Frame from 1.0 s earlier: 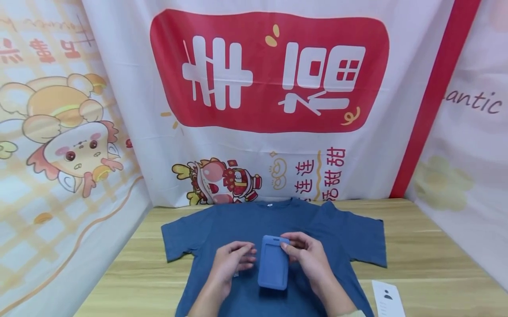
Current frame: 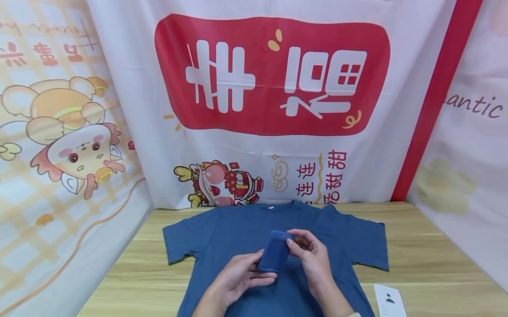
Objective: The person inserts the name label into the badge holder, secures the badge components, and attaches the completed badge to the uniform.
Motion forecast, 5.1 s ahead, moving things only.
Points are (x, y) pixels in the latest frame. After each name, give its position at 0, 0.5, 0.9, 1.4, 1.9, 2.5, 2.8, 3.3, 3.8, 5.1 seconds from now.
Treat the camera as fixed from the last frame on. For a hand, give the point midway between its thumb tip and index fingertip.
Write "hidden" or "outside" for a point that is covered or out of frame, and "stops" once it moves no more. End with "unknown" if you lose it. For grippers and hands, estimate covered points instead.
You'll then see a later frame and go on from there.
blue badge holder back cover: (275, 253) (277, 254) (272, 257) (272, 254) (273, 255) (273, 257) (275, 257) (279, 255) (290, 253) (330, 247)
left hand: (264, 253) (260, 253) (253, 253) (251, 250) (253, 249) (253, 249) (254, 249) (253, 244) (250, 242) (250, 242)
right hand: (283, 234) (283, 234) (284, 240) (286, 242) (282, 244) (282, 244) (281, 245) (286, 245) (295, 242) (337, 236)

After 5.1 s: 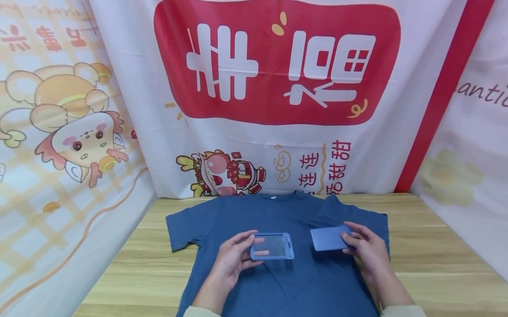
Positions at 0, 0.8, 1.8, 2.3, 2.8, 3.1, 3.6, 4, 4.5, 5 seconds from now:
blue badge holder back cover: (332, 238) (385, 239) (380, 246) (356, 247) (339, 251) (337, 252) (333, 254) stops
right hand: (339, 227) (392, 229) (388, 236) (364, 236) (346, 238) (344, 240) (342, 245) (343, 246) (343, 247) (367, 256)

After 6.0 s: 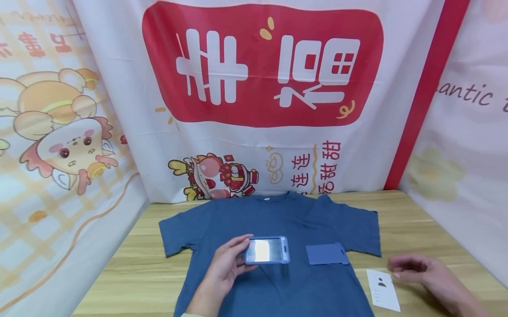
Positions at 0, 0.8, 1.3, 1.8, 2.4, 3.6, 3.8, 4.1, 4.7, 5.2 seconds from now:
white printed name label: (383, 290) (383, 290) (378, 285) (373, 280) (375, 283) (372, 285) (372, 285) (372, 284) (370, 281) (368, 271)
right hand: (386, 267) (377, 272) (376, 271) (374, 270) (374, 269) (373, 268) (372, 269) (373, 268) (372, 267) (374, 259)

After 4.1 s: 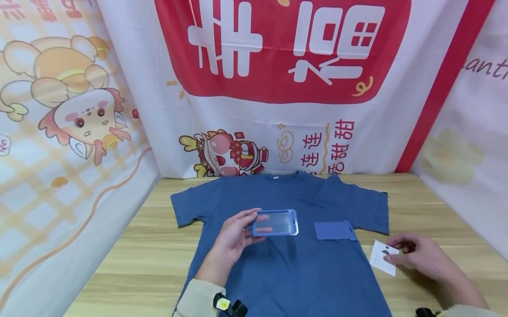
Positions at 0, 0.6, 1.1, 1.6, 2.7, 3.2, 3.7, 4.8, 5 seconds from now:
blue badge holder frame with clear window: (275, 223) (274, 222) (275, 223) (276, 224) (278, 227) (277, 228) (276, 230) (284, 232) (286, 232)
white printed name label: (384, 257) (383, 254) (382, 246) (382, 245) (353, 227) (321, 220) (296, 229) (290, 230) (290, 230)
left hand: (254, 210) (253, 209) (255, 210) (256, 210) (258, 214) (257, 215) (260, 217) (265, 216) (267, 216)
right hand: (381, 248) (380, 246) (382, 239) (381, 238) (362, 222) (329, 208) (300, 219) (287, 219) (288, 219)

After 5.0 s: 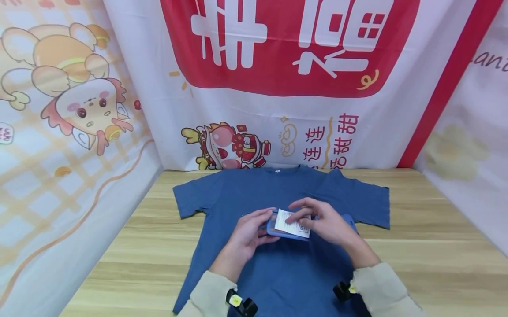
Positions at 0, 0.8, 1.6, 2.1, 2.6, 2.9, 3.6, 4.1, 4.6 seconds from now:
blue badge holder back cover: (348, 220) (348, 220) (348, 220) (348, 220) (348, 220) (344, 223) stops
right hand: (290, 213) (285, 217) (289, 217) (294, 215) (295, 217) (304, 211) (342, 220) stops

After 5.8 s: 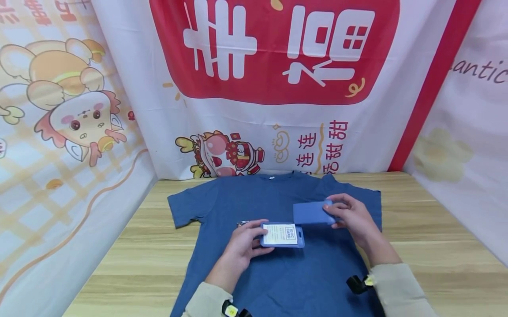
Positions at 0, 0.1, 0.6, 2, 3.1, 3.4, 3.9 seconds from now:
blue badge holder back cover: (314, 212) (311, 213) (301, 223) (307, 225) (307, 224) (300, 226) (293, 228)
white printed name label: (280, 234) (279, 233) (275, 231) (274, 228) (274, 228) (271, 229) (268, 230)
right hand: (322, 200) (319, 201) (307, 210) (312, 214) (311, 214) (304, 217) (298, 218)

